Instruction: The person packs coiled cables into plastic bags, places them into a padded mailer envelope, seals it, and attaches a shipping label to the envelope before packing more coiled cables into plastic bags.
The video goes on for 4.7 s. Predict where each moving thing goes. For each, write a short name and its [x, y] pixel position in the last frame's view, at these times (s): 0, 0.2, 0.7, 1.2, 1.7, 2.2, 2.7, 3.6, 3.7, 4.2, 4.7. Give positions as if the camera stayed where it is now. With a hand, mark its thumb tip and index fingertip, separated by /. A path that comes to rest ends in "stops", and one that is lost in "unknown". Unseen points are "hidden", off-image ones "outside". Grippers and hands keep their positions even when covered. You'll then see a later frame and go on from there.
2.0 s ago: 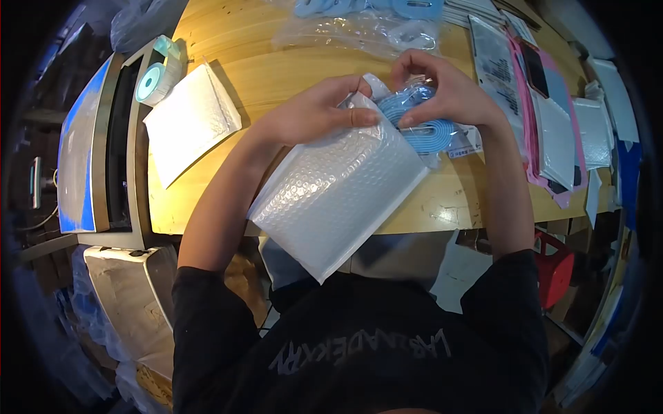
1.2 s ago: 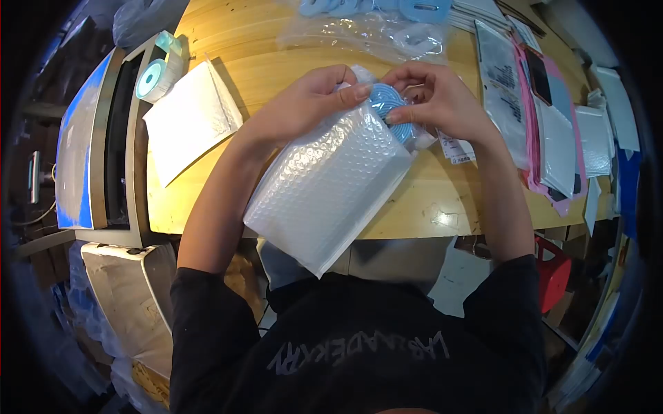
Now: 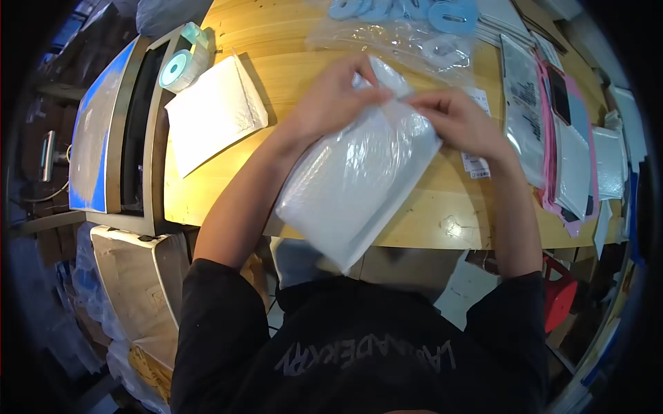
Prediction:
white bubble mailer: [357, 171] [356, 167] [373, 189] [370, 96] [399, 118] [397, 151] [343, 54] [369, 125] [368, 132] [361, 130] [361, 130]
mailer adhesive liner strip: hidden [387, 76] [403, 86] [519, 47] [496, 67] [468, 89] hidden hidden hidden hidden hidden
shipping label: [478, 103] [478, 103] [478, 103] [478, 103] [478, 103] [478, 103] [478, 103] [493, 138] [493, 139] [489, 138] [502, 141]
left hand: [388, 99]/[372, 92] [374, 69]/[366, 57] [403, 104]/[401, 97] [328, 21]/[337, 29] [359, 39]/[353, 5] [331, 67]/[344, 69] [250, 102]/[265, 78] [413, 145]/[408, 99] [410, 130]/[406, 88] [380, 76]/[388, 57] [392, 83]/[401, 64]
right hand: [412, 133]/[401, 119] [406, 127]/[404, 116] [405, 99]/[406, 95] [537, 62]/[511, 50] [471, 79]/[460, 67] [445, 84]/[450, 91] [580, 196]/[577, 177] [482, 133]/[498, 123] [484, 129]/[498, 117] [499, 124]/[506, 120] [504, 119]/[511, 112]

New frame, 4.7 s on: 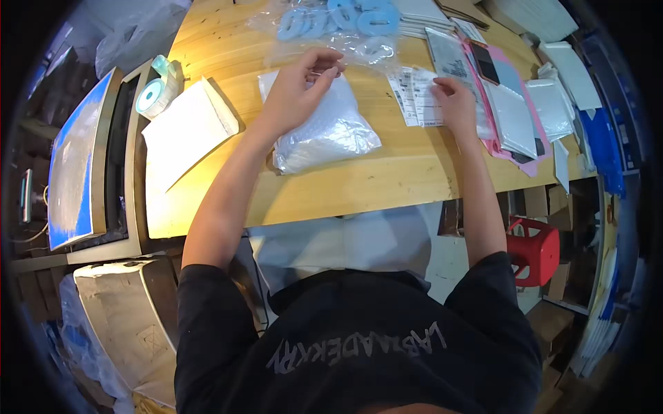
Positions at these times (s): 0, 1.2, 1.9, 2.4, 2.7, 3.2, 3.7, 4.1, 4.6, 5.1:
white bubble mailer: [323, 124] [323, 124] [323, 124] [323, 124] [323, 124] [323, 124] [323, 124] [308, 119] [312, 118] [303, 119]
shipping label: [428, 96] [326, 35] [317, 40] [328, 38] [275, 53] [286, 51] [282, 107] [302, 117] [310, 109] [309, 107]
label backing paper: hidden hidden [295, 41] [299, 37] [214, 38] [250, 51] [267, 48] [302, 59] [279, 94] [165, 122]
left hand: [334, 72]/[338, 59] [335, 75]/[336, 70] [319, 65]/[318, 61] [294, 48]/[284, 55] [204, 49]/[206, 54] [235, 51]/[238, 45] [248, 48]/[256, 44] [311, 71]/[293, 38] [297, 126]/[281, 70] [308, 154]/[268, 114]
right hand: [432, 89]/[437, 82] [343, 71]/[342, 57] [356, 53]/[350, 50] [393, 49]/[379, 41] [384, 49]/[335, 53] [389, 56]/[345, 57] [308, 132]/[331, 123] [322, 141]/[336, 112] [340, 143]/[319, 74] [329, 143]/[318, 77]

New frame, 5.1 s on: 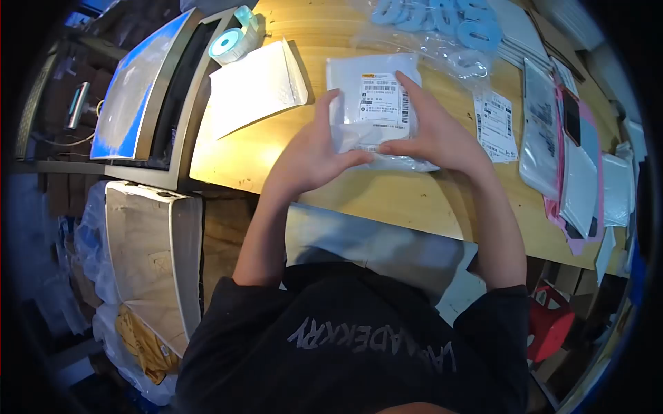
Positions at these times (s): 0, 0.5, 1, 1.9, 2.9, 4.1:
white bubble mailer: [375, 112] [143, 62] [81, 142] [115, 90] hidden hidden
label backing paper: [225, 80] [73, 132] [366, 127] [494, 250] hidden hidden
large clear bag of blue cables: [435, 23] [435, 23] [435, 23] [435, 23] [435, 23] outside
left hand: [368, 152]/[340, 97] [92, 105]/[86, 91] [350, 162]/[346, 106] [119, 110]/[108, 103] [346, 101]/[334, 64] outside
right hand: [393, 147]/[402, 74] [399, 128]/[385, 94] [358, 165]/[348, 140] [495, 255]/[499, 260] [495, 106]/[507, 83] [498, 92]/[501, 78]

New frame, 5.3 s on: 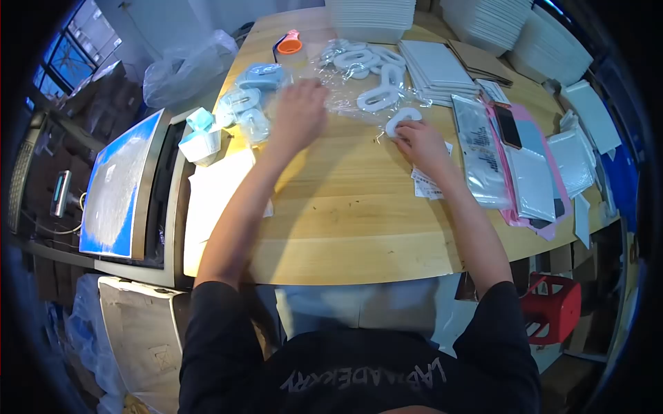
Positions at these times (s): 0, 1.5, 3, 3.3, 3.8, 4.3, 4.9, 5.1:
white coiled cable: [403, 122] [495, 131] stops
large clear bag of white cables: [360, 75] [371, 85] [363, 92] [383, 90] [369, 81] [366, 80] [361, 72] [365, 78]
shipping label: [430, 174] [430, 174] [430, 174] [430, 174] [437, 160] [465, 133] [445, 153] [445, 153]
white coiled cable: hidden hidden hidden hidden hidden hidden [335, 105] [357, 144]
left hand: [324, 109]/[326, 95] [379, 42]/[376, 28] [117, 244]/[159, 275] [409, 103]/[415, 107] [443, 153]/[444, 138] [458, 113]/[452, 120] [458, 90]/[451, 78] [391, 89]/[384, 96]
right hand: [397, 142]/[400, 129] [367, 80]/[384, 75] [359, 91]/[370, 83] [359, 90]/[366, 78] [372, 87]/[380, 78] [370, 82]/[373, 74] [350, 108]/[348, 91] [377, 133]/[371, 122]

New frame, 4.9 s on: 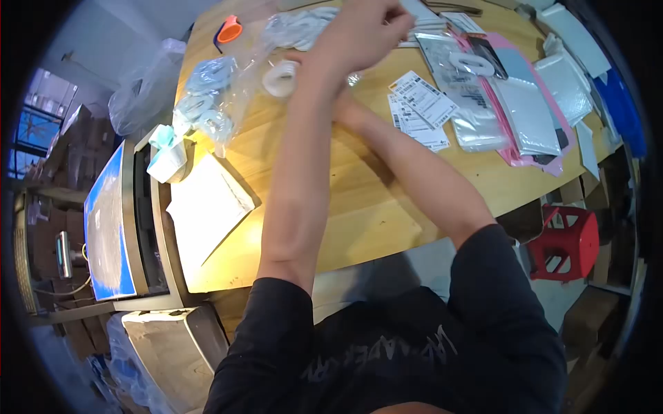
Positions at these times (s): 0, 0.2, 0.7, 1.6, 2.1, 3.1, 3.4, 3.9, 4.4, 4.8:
large clear bag of white cables: [298, 36] [305, 40] [317, 37] [312, 48] stops
white coiled cable: [283, 79] [316, 114] [321, 122] [314, 126] [335, 119] stops
bunch of white coiled cables: hidden hidden hidden [269, 91] [310, 138] [309, 130] [308, 131] [306, 135] [291, 130] [291, 130]
small clear plastic bag: hidden hidden hidden hidden hidden [461, 102] [454, 92] [441, 90] [327, 190] [319, 224]
left hand: [413, 24]/[403, 12] [334, 44]/[331, 54] [312, 43]/[297, 25] [263, 102]/[259, 98] [317, 149]/[293, 112] [318, 140]/[302, 109] [318, 140]/[304, 108] [304, 132]/[286, 101] [290, 139]/[296, 139] [323, 166]/[321, 169]
right hand: [297, 77]/[291, 61] [332, 97]/[323, 87] [331, 116]/[328, 102] [331, 120]/[328, 111] [336, 120]/[331, 104] [434, 71]/[458, 55] [441, 62]/[452, 61] [431, 50]/[427, 43] [349, 120]/[347, 100] [358, 120]/[364, 109]

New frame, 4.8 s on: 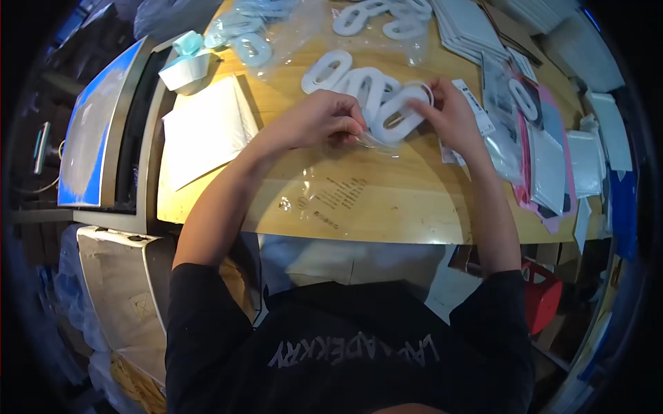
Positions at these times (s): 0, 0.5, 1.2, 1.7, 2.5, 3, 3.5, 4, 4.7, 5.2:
white coiled cable: [400, 114] [421, 101] [404, 109] [370, 145] [367, 162] [365, 165] [364, 178] [429, 61] [495, 74] [495, 74]
small clear plastic bag: [334, 186] [397, 195] [376, 194] [351, 179] [366, 169] [363, 168] [365, 175] [443, 59] [497, 81] [497, 81]
left hand: [362, 130]/[357, 132] [385, 151]/[374, 142] [388, 140]/[375, 107] [382, 112]/[363, 85] [365, 89]/[366, 104] [370, 104]/[367, 108] [379, 114]/[378, 107] [371, 96]/[378, 77] [374, 120]/[387, 107] [375, 125]/[388, 111]
right hand: [413, 101]/[420, 94] [447, 82]/[450, 74] [416, 94]/[425, 79] [391, 130]/[389, 107] [410, 108]/[410, 85] [404, 115]/[406, 120] [402, 127]/[400, 134] [506, 66]/[497, 55] [528, 101]/[535, 103] [532, 109]/[533, 107]

